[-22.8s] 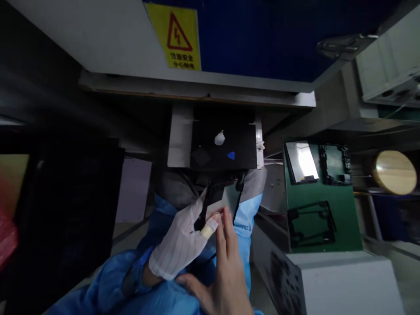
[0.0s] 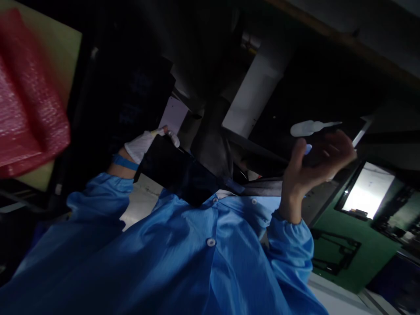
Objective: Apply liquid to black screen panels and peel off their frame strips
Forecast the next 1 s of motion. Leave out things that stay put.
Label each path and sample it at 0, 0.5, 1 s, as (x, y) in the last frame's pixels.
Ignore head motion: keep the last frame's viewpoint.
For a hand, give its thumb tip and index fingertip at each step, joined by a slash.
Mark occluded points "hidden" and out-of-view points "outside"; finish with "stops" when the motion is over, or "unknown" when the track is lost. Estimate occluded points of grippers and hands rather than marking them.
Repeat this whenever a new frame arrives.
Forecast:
left hand: (169, 127)/(162, 130) (170, 126)/(171, 131) (179, 131)/(179, 135)
right hand: (299, 142)/(326, 133) (228, 189)/(227, 188) (230, 194)/(229, 198)

